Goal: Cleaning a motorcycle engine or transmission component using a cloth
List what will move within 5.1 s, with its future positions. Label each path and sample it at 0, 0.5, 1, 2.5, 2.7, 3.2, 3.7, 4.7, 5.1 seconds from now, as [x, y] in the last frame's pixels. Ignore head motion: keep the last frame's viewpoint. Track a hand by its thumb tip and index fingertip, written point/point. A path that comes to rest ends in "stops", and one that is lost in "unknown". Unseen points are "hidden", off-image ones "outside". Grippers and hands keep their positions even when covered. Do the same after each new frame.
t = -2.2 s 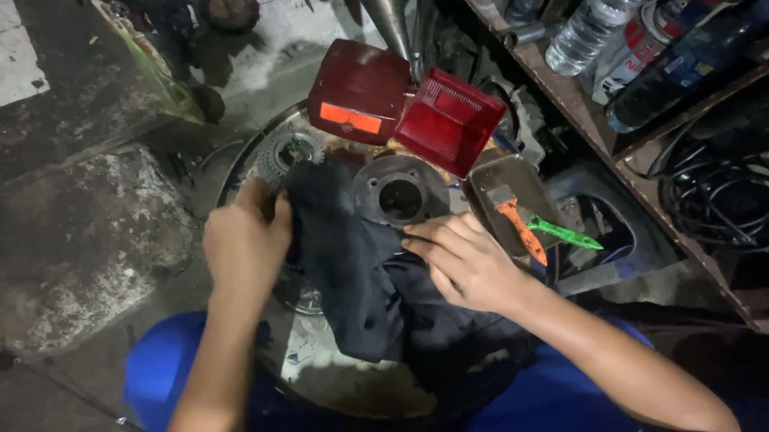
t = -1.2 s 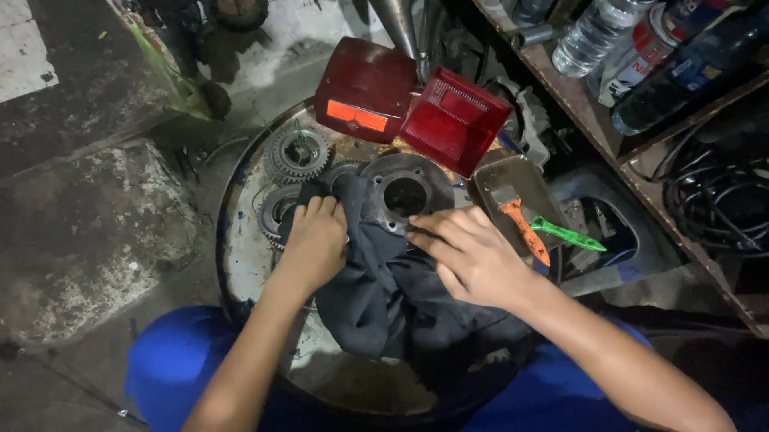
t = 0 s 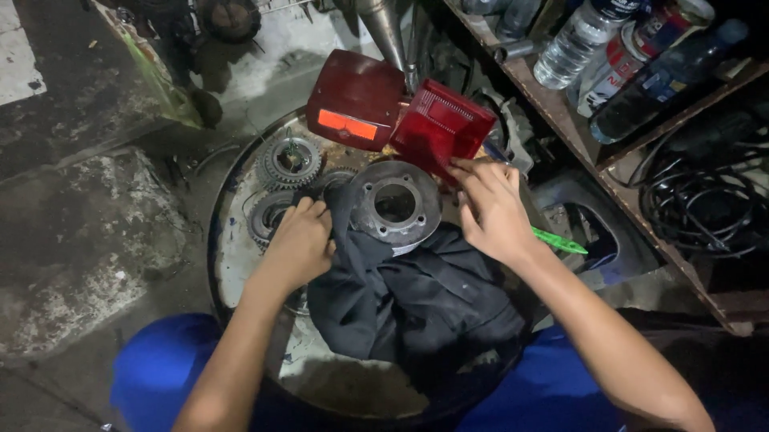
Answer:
dark grey cloth: [399, 292] [404, 289] [400, 291] [400, 295] [401, 296] [406, 291] [416, 278] [414, 271] [422, 270]
left hand: [332, 244]/[328, 226] [339, 249]/[327, 216] [333, 245]/[324, 221] [318, 242]/[322, 227] [320, 248]/[325, 231] [339, 254]/[346, 236] [370, 239]/[368, 229] [372, 232]/[361, 193] [389, 257]/[379, 220]
right hand: [460, 191]/[447, 169] [449, 207]/[434, 178] [449, 205]/[436, 176] [461, 196]/[450, 160] [458, 201]/[447, 161] [457, 193]/[453, 193] [461, 200]/[452, 200] [466, 201]/[429, 180] [456, 205]/[464, 205]

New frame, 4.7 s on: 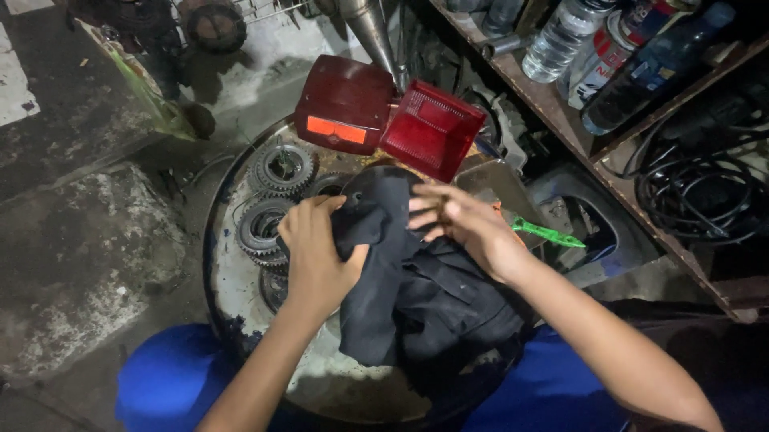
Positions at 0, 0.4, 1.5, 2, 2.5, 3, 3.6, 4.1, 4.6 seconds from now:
dark grey cloth: [405, 276] [413, 274] [401, 260] [393, 259] [399, 275] [396, 271] [394, 273] [395, 277] [395, 271]
left hand: [362, 239]/[348, 201] [379, 263]/[368, 227] [369, 262]/[387, 231] [360, 251]/[370, 204] [383, 293]/[386, 241] [387, 294]/[385, 246] [383, 299]/[382, 245] [383, 290]/[380, 230] [373, 269]/[386, 214]
right hand: [451, 204]/[415, 185] [445, 208]/[452, 207] [409, 268]/[413, 221] [409, 256]/[410, 203] [425, 298]/[402, 246] [412, 293]/[408, 241] [414, 290]/[404, 234] [417, 286]/[400, 223] [410, 266]/[402, 222]

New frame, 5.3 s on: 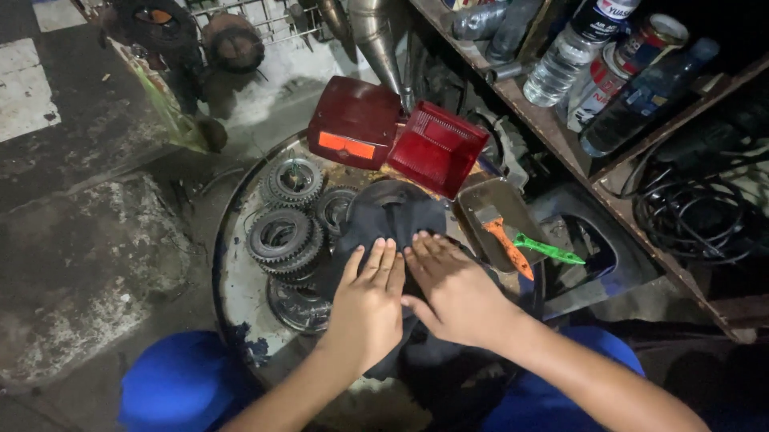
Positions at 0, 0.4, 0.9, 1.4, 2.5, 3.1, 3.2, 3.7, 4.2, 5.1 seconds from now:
left hand: [397, 298]/[400, 254] [377, 272]/[383, 233] [376, 243]/[380, 203] [382, 290]/[379, 244] [385, 246]/[379, 210] [373, 245]/[367, 192] [368, 248]/[363, 190] [393, 259]/[383, 226] [388, 298]/[384, 253] [371, 283]/[387, 247]
right hand: [403, 295]/[408, 247] [409, 273]/[412, 231] [401, 246]/[395, 198] [392, 279]/[388, 230] [402, 250]/[404, 198] [402, 224]/[407, 192] [403, 227]/[407, 193] [413, 261]/[413, 211] [421, 287]/[426, 236] [422, 273]/[428, 233]

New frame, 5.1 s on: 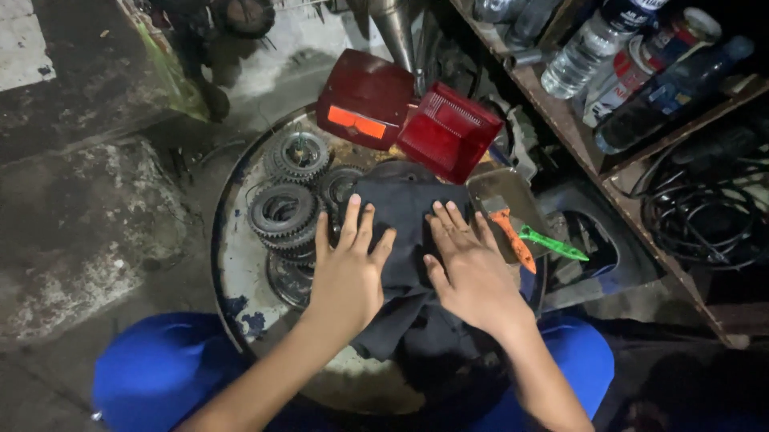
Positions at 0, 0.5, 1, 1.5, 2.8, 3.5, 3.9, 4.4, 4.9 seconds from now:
dark grey cloth: [406, 266] [410, 272] [411, 270] [409, 268] [397, 276] [408, 263] [404, 272] [426, 269] [427, 276]
left hand: [374, 264]/[391, 229] [371, 264]/[391, 235] [394, 243]/[393, 232] [390, 245]/[393, 235] [385, 272]/[372, 240] [397, 231]/[386, 196] [392, 261]/[386, 228] [415, 274]/[405, 228] [413, 286]/[410, 241]
right hand: [427, 258]/[435, 218] [444, 245]/[430, 217] [426, 219]/[428, 220] [424, 239]/[428, 219] [403, 295]/[405, 244] [406, 230]/[407, 192] [406, 259]/[412, 220] [423, 233]/[409, 201] [416, 241]/[409, 210]

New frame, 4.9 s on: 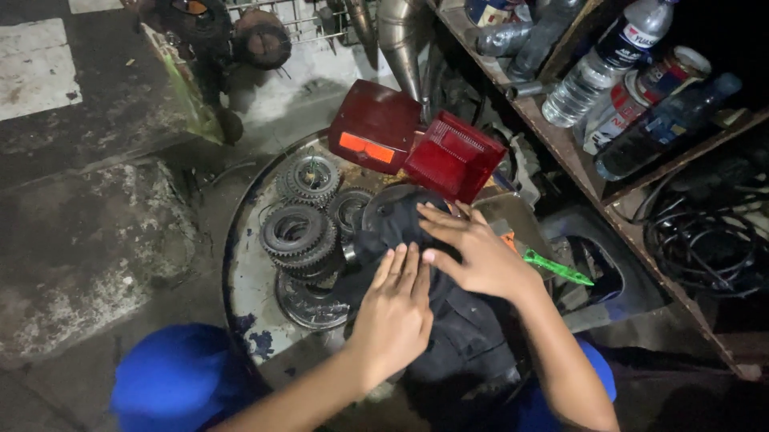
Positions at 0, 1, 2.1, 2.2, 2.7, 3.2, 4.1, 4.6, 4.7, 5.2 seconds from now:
dark grey cloth: [439, 293] [429, 281] [418, 278] [421, 291] [418, 281] [414, 293] [416, 291] [417, 291] [417, 298] [414, 289]
left hand: [425, 302]/[423, 258] [410, 266]/[399, 226] [406, 278]/[393, 243] [411, 305]/[396, 261] [396, 262]/[390, 220] [404, 305]/[394, 256] [410, 297]/[397, 254] [407, 293]/[395, 250] [409, 306]/[396, 258] [387, 272]/[393, 228]
right hand: [428, 258]/[422, 228] [427, 258]/[426, 214] [422, 291]/[431, 233] [428, 312]/[435, 249] [428, 270]/[432, 213] [406, 325]/[431, 256] [410, 310]/[432, 243] [411, 315]/[433, 244] [413, 318]/[434, 247] [415, 282]/[433, 223]

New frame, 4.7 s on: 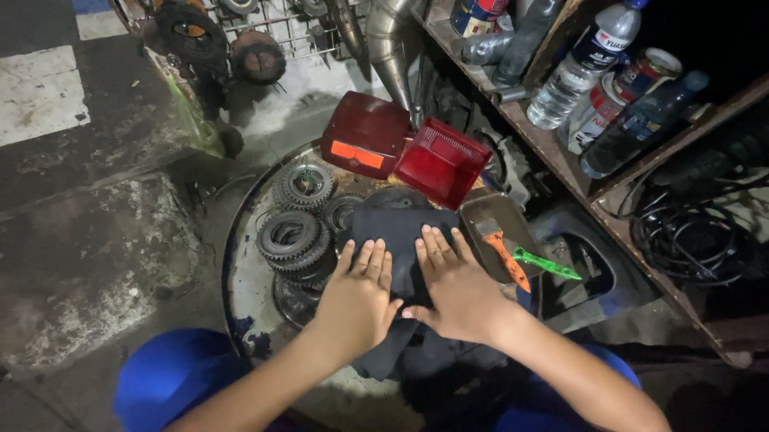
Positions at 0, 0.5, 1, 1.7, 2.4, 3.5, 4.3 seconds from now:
left hand: [399, 300]/[386, 254] [378, 267]/[383, 226] [377, 281]/[388, 241] [377, 282]/[385, 244] [377, 272]/[386, 237] [380, 263]/[387, 240] [382, 264]/[388, 243]
right hand: [404, 312]/[423, 243] [404, 276]/[421, 220] [401, 294]/[422, 236] [399, 295]/[420, 234] [401, 291]/[422, 232] [400, 289]/[423, 230] [401, 299]/[424, 235]

